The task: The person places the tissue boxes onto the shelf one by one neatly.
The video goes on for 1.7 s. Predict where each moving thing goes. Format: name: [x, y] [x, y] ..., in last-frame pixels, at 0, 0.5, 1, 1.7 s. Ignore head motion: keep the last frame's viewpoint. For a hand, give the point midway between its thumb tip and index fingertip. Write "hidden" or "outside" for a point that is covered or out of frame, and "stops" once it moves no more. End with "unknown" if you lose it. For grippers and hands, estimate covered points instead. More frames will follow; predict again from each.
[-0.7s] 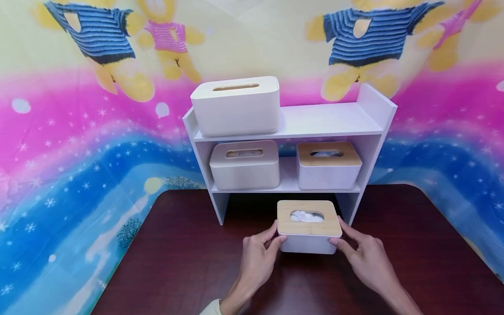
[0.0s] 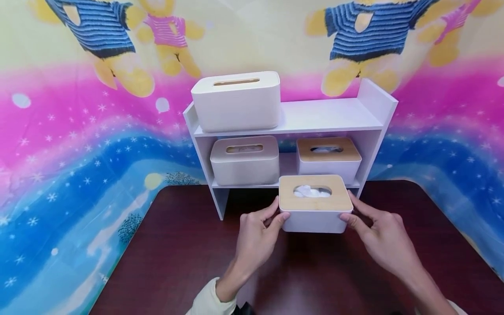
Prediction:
white tissue box with wooden lid: [314, 204] [318, 182] [327, 158] [338, 111]
left hand: [288, 204] [287, 181] [292, 156] [299, 109]
right hand: [348, 203] [356, 179] [368, 155] [382, 101]

